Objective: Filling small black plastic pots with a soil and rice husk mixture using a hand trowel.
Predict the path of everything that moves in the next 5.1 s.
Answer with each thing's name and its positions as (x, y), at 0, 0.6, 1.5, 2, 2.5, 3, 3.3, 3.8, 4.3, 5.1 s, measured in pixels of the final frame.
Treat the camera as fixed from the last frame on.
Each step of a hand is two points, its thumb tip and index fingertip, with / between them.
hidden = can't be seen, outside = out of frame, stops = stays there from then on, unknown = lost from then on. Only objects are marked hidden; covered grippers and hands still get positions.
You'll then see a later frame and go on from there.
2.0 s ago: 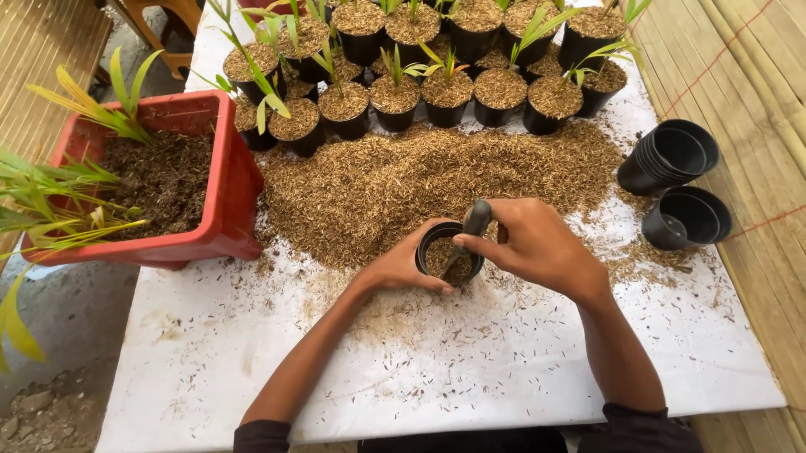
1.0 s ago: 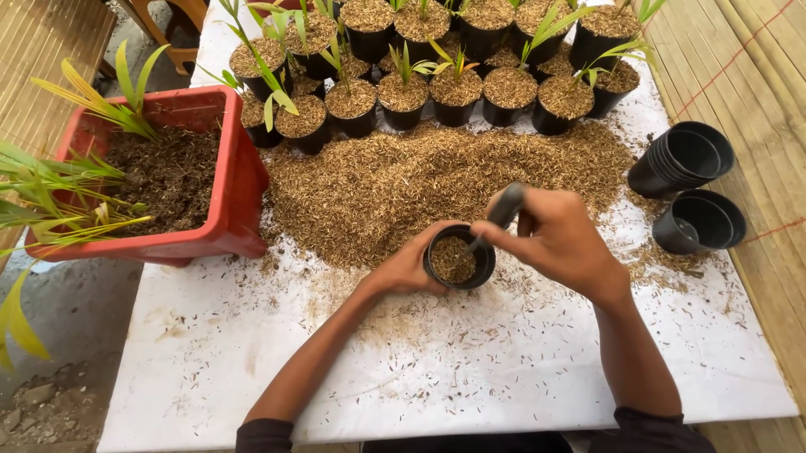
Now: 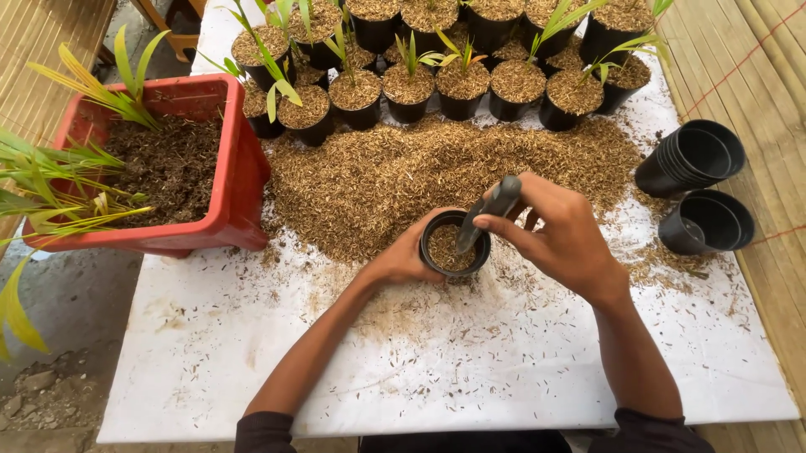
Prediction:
dark hand trowel: (484, 215) (470, 224) (462, 225) (476, 215) (473, 216) (476, 214) (473, 225) (474, 223) (474, 226) (476, 220)
right hand: (477, 224)/(484, 204) (471, 229)/(472, 203) (469, 224)/(470, 196) (476, 215)/(482, 191) (474, 216)/(479, 194) (477, 214)/(482, 194) (472, 234)/(470, 216) (474, 234)/(470, 207) (475, 237)/(469, 209) (479, 218)/(483, 187)

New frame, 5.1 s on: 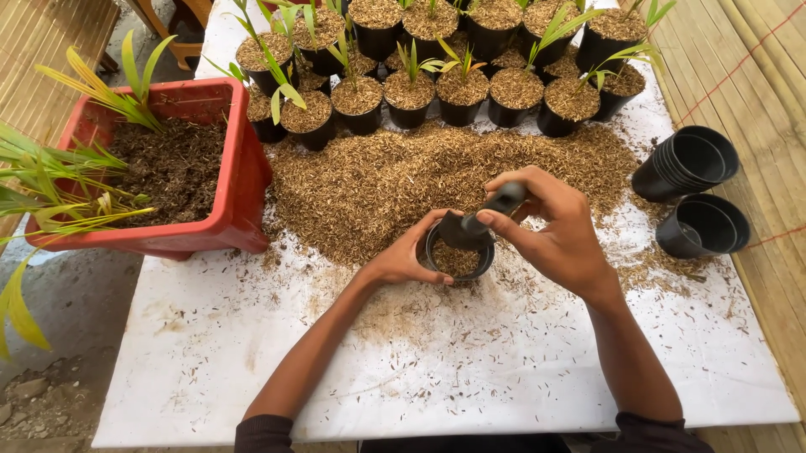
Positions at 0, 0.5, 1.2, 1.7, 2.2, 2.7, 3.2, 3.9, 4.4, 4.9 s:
dark hand trowel: (479, 220) (478, 223) (460, 225) (405, 258) (406, 259) (474, 210) (466, 236) (464, 228) (464, 241) (469, 233)
left hand: (447, 287)/(459, 218) (447, 287)/(459, 219) (443, 290)/(460, 221) (452, 290)/(469, 224) (462, 285)/(473, 209) (441, 281)/(463, 218) (425, 275)/(465, 216) (426, 275)/(466, 220) (428, 273)/(465, 221) (434, 274)/(464, 222)
right hand: (481, 218)/(485, 188) (483, 221)/(483, 197) (473, 233)/(474, 213) (422, 278)/(409, 218) (396, 274)/(393, 254) (472, 220)/(476, 198) (477, 242)/(466, 223) (473, 230)/(467, 215) (471, 247)/(463, 232) (471, 235)/(470, 224)

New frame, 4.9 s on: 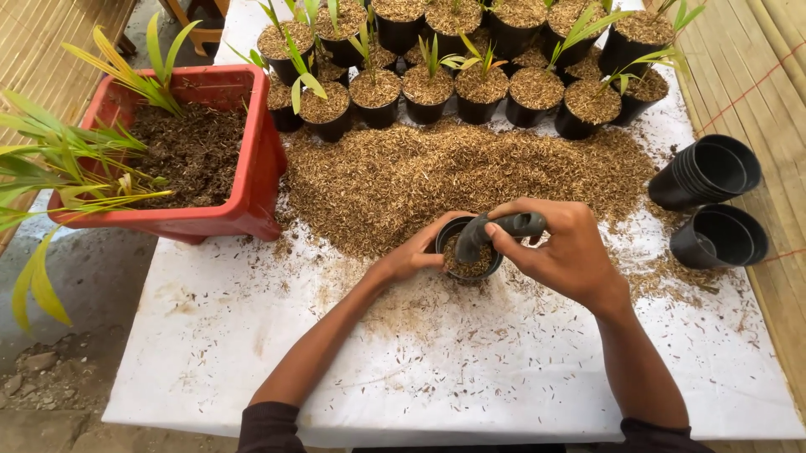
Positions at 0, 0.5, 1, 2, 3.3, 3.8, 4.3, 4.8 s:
dark hand trowel: (484, 233) (487, 238) (487, 234) (533, 202) (621, 204) (579, 198) (588, 193) (541, 236)
left hand: (445, 271)/(477, 222) (444, 272)/(478, 223) (447, 272)/(477, 225) (445, 274)/(479, 224) (450, 254)/(479, 223) (451, 254)/(479, 223) (454, 256)/(477, 214) (454, 258)/(468, 206)
right hand: (485, 235)/(484, 224) (484, 238)/(482, 232) (486, 232)/(484, 226) (535, 193)/(537, 189) (650, 206)/(667, 192) (593, 212)/(591, 208) (602, 206)/(599, 208) (560, 247)/(571, 258)

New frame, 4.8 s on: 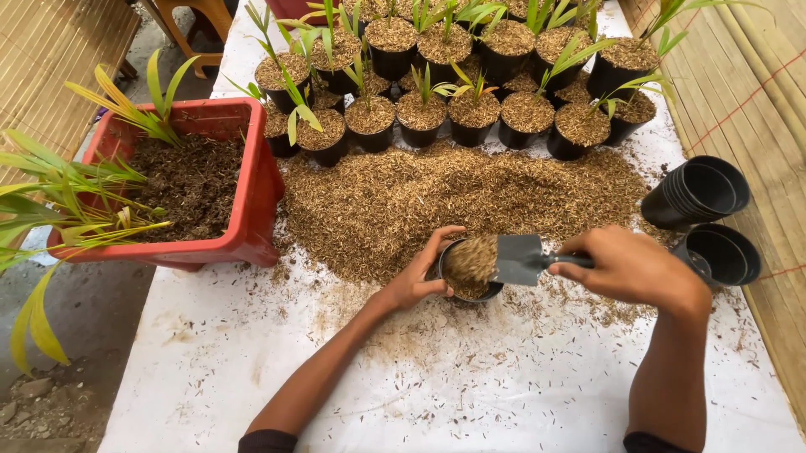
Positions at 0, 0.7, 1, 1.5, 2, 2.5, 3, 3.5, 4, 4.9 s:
dark hand trowel: (535, 260) (490, 249) (554, 212) (543, 209) (495, 256) (493, 250) (492, 243) (488, 253) (499, 244) (497, 253)
right hand: (554, 272)/(566, 282) (508, 264)/(499, 237) (562, 215)/(574, 193) (546, 203)/(565, 187) (502, 269)/(502, 245) (503, 265)/(502, 241) (502, 255)/(499, 235) (496, 259)/(490, 246) (499, 245)/(498, 236) (495, 257)/(497, 247)

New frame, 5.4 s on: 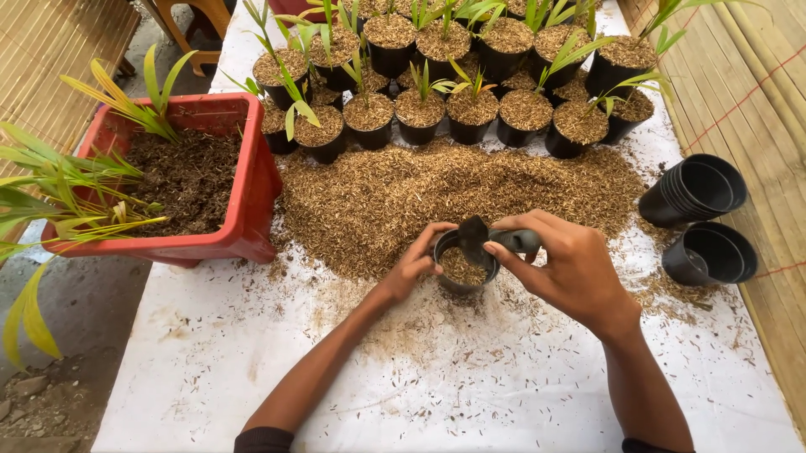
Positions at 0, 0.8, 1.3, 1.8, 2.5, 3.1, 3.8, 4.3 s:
dark hand trowel: (487, 239) (481, 250) (479, 247) (474, 252) (485, 257) (492, 249) (543, 194) (598, 174)
right hand: (492, 250)/(491, 233) (485, 255)/(482, 238) (481, 258)/(478, 238) (480, 258)/(479, 244) (483, 258)/(492, 250) (493, 238)/(507, 243) (571, 193)/(577, 181) (617, 164)/(623, 165)

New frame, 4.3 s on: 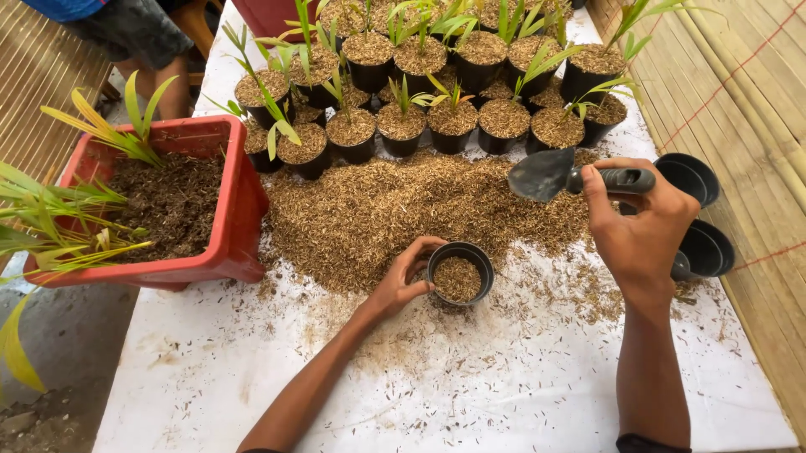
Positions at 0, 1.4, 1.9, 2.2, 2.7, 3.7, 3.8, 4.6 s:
dark hand trowel: (570, 179) (557, 231) (534, 222) (521, 218) (550, 220) (521, 269) (520, 269) (554, 257)
small black plastic pot: (460, 274) (478, 273) (478, 273) (478, 273) (477, 275) (472, 272) (471, 272) (471, 266)
left hand: (434, 285)/(446, 249) (438, 266)/(441, 245) (442, 275)/(442, 250) (449, 295)/(447, 250) stops
right hand: (587, 168)/(593, 169) (564, 243)/(568, 249) (545, 233)/(543, 226) (521, 229)/(528, 229) (550, 229)/(555, 235) (525, 282)/(538, 281) (524, 282)/(539, 281) (554, 269)/(570, 278)

